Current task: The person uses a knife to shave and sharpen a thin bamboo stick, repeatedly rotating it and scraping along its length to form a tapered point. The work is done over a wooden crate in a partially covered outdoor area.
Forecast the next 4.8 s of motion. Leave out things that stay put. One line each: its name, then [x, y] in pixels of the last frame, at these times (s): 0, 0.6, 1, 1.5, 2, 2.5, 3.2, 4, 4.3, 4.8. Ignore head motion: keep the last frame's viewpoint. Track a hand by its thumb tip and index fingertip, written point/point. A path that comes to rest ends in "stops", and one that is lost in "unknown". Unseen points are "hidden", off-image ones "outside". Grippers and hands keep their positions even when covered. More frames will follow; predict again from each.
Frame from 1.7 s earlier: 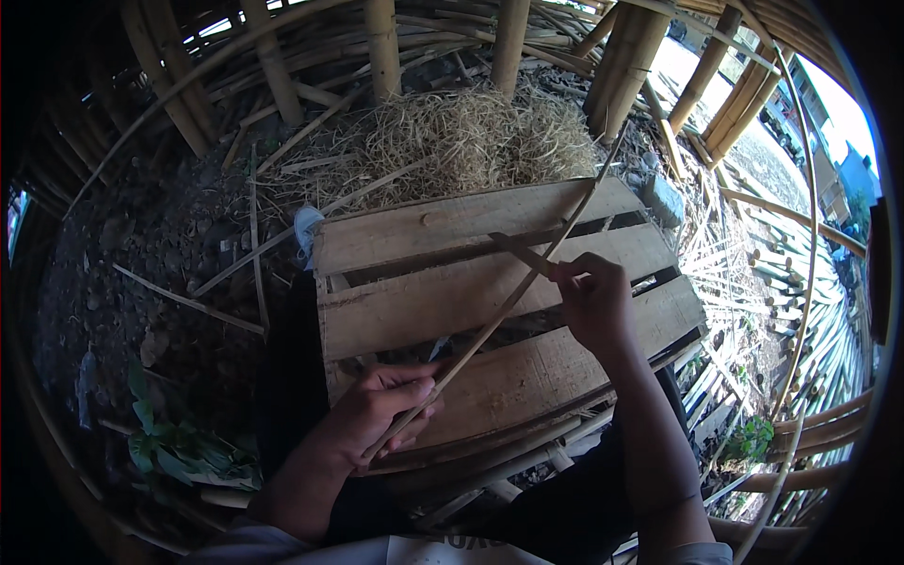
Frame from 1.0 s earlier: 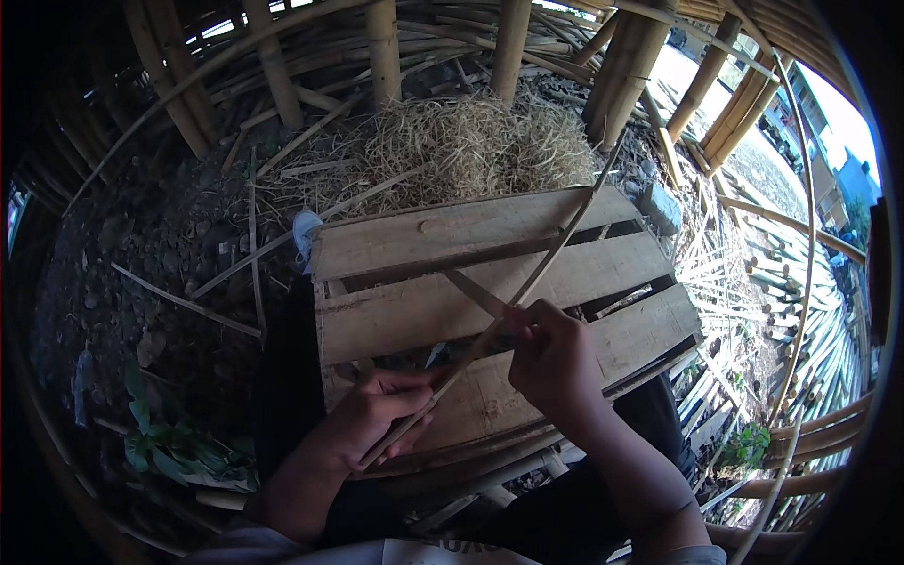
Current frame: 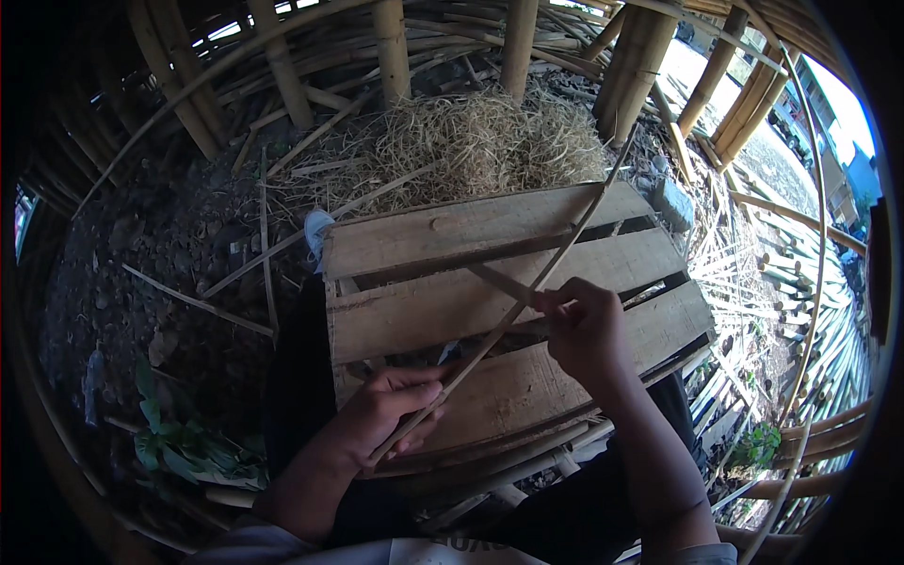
thin bamboo stick: [514, 312] [515, 311] [514, 312] [516, 308] [518, 309] [525, 303] [514, 293] [495, 283] [500, 284] [502, 281]
knife with pink handle: [520, 292] [515, 297] [511, 304] [525, 294] [474, 333] [463, 349] [486, 315] [554, 381] [550, 383] [597, 326]
left hand: [433, 387]/[460, 374] [436, 387]/[461, 380] [436, 393]/[466, 382] [438, 395]/[464, 382] [438, 386]/[467, 386] [439, 382]/[468, 376] [443, 386]/[464, 369] [410, 357]/[454, 375] stops
right hand: [546, 304]/[544, 309] [540, 307]/[543, 316] [530, 331]/[529, 333] [534, 327]/[534, 332] [521, 344]/[521, 344] [503, 360]/[505, 360] [500, 341]/[503, 348] [581, 364]/[577, 358] [581, 367]/[578, 357] [612, 340]/[616, 332]

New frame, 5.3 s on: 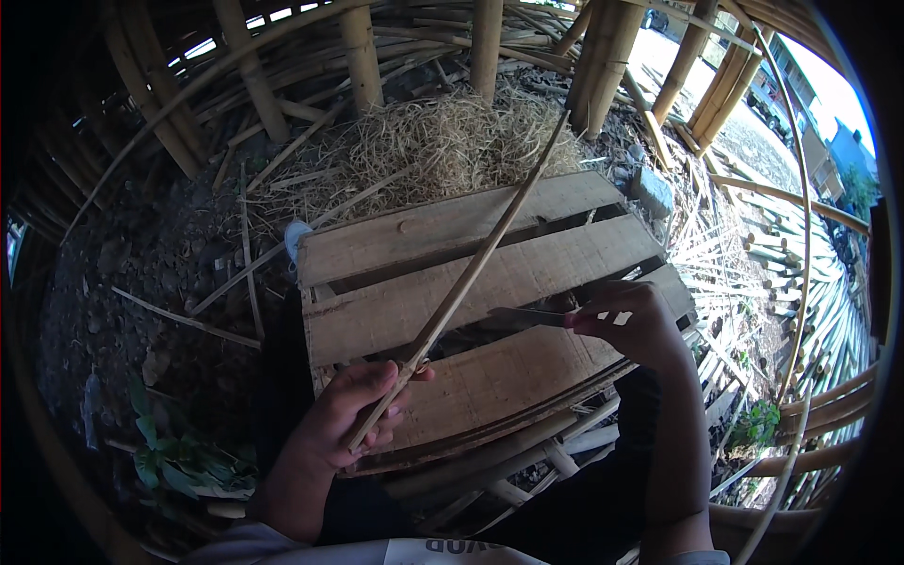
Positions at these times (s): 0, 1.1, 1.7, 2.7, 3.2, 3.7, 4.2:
thin bamboo stick: [469, 275] [457, 277] [455, 276] [475, 271] [526, 284] [515, 282] [507, 287]
knife with pink handle: [548, 318] [478, 405] [477, 321] [612, 230] [500, 286] [504, 274] [463, 330]
left hand: [385, 360]/[422, 378] [373, 356]/[417, 374] [372, 358]/[414, 374] [389, 362]/[437, 387] [425, 382]/[468, 402] [423, 383]/[446, 417] [423, 374]/[442, 407]
right hand: [576, 325]/[576, 316] [506, 375]/[512, 370] [505, 330]/[508, 328] [624, 245]/[631, 257] [494, 299]/[500, 331] [517, 295]/[531, 309] [497, 332]/[507, 334]

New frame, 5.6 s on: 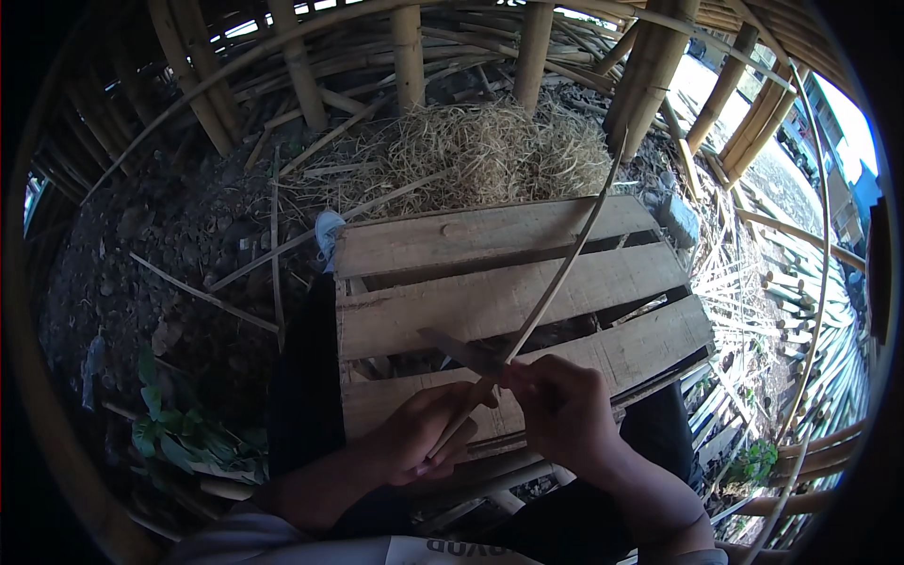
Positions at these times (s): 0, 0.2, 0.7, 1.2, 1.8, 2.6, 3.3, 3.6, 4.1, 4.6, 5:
thin bamboo stick: [541, 309] [537, 302] [533, 293] [528, 280] [523, 281] [507, 297] [501, 291] [502, 291] [557, 311] [527, 317] [527, 322]
knife with pink handle: [480, 362] [483, 357] [497, 352] [525, 367] [578, 288] [527, 307] [488, 329] [491, 306] [550, 269] [527, 296] [552, 265]
left hand: [459, 381]/[485, 406] [457, 377]/[492, 384] [457, 382]/[481, 367] [448, 374]/[470, 360] [448, 373]/[480, 368] [475, 408]/[497, 415] [439, 380]/[490, 375] [435, 381]/[484, 376] [464, 410]/[506, 415] [458, 390]/[480, 428] [460, 389]/[461, 429]
right hand: [531, 368]/[523, 371] [523, 369]/[518, 368] [491, 381]/[497, 384] [500, 423]/[506, 428] [563, 316]/[574, 338] [534, 322]/[540, 325] [509, 333]/[518, 349] [511, 322]/[523, 339] [547, 286]/[567, 325] [539, 315]/[555, 331] [563, 274]/[576, 299]

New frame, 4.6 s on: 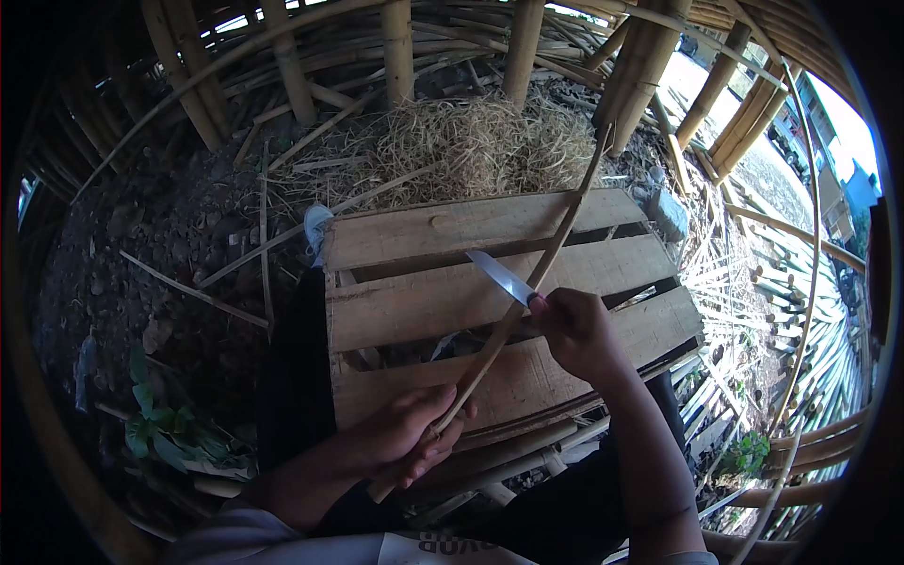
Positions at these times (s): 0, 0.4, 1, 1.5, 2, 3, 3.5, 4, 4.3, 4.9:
thin bamboo stick: [517, 308] [516, 313] [517, 317] [502, 326] [510, 316] [503, 314] [514, 317] stops
knife with pink handle: [517, 288] [541, 258] [532, 273] [530, 285] [534, 273] [519, 289] [492, 314] [526, 295] [527, 297] [525, 308]
left hand: [449, 381]/[471, 419] [451, 380]/[452, 420] [453, 377]/[458, 419] [438, 392]/[441, 432] [438, 386]/[439, 428] [441, 382]/[440, 423] [453, 385]/[453, 426] [450, 399]/[442, 440] [448, 402]/[437, 442] [441, 395]/[439, 431]
right hand: [529, 306]/[545, 323] [552, 267]/[565, 292] [537, 285]/[545, 308] [542, 288]/[560, 318] [545, 281]/[557, 309] [538, 293]/[551, 319] [519, 309]/[529, 330] [535, 306]/[551, 326] [542, 305]/[552, 326] [549, 313]/[556, 334]

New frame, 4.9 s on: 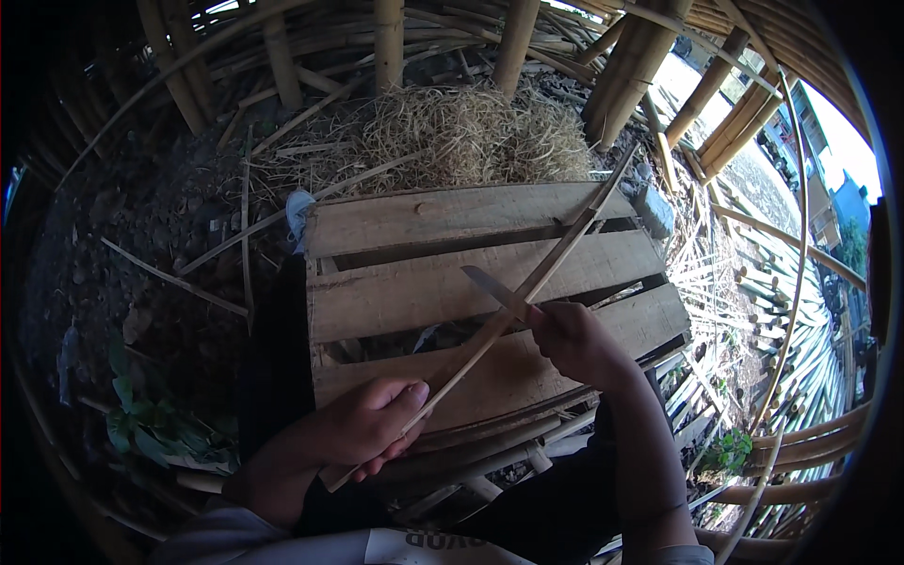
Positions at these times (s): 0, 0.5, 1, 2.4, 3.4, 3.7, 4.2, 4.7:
right hand: [536, 307]/[543, 328] [532, 301]/[537, 324] [528, 304]/[530, 319] [534, 310]/[542, 333] [524, 312]/[529, 330] [524, 311]/[532, 333] [527, 310]/[532, 332] [520, 319]/[519, 338]

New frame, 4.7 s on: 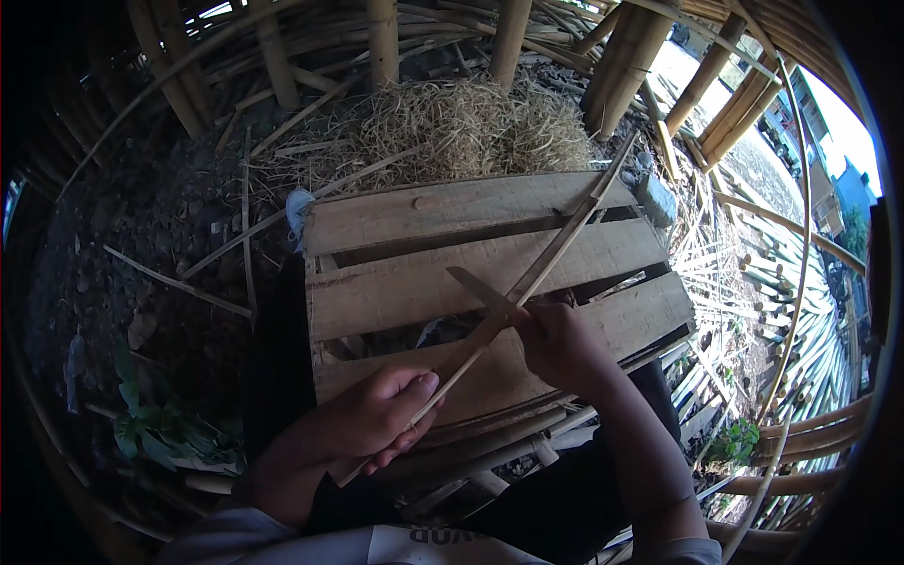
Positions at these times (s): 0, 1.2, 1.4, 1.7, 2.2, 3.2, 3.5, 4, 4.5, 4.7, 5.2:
thin bamboo stick: [507, 307] [497, 310] [488, 311] [492, 304] [488, 313] [516, 319] [517, 314] [516, 312] [512, 318] [518, 320] [519, 322]
knife with pink handle: [496, 301] [532, 261] [470, 311] [529, 260] [516, 278] [513, 296] [507, 293] [513, 291] [524, 278] [517, 294] [466, 345]
left hand: [436, 379]/[435, 414] [415, 376]/[423, 411] [417, 366]/[426, 400] [412, 369]/[421, 406] [415, 375]/[419, 412] [430, 373]/[428, 409] [420, 373]/[424, 400] [419, 372]/[420, 397] [424, 377]/[430, 408] [435, 379]/[437, 417] [439, 378]/[447, 416]
right hand: [521, 311]/[521, 331] [544, 276]/[549, 305] [505, 311]/[513, 335] [536, 271]/[544, 298] [530, 292]/[535, 322] [541, 288]/[554, 322] [536, 287]/[544, 324] [530, 292]/[536, 325] [527, 295]/[539, 334] [529, 307]/[546, 344] [501, 338]/[512, 367]

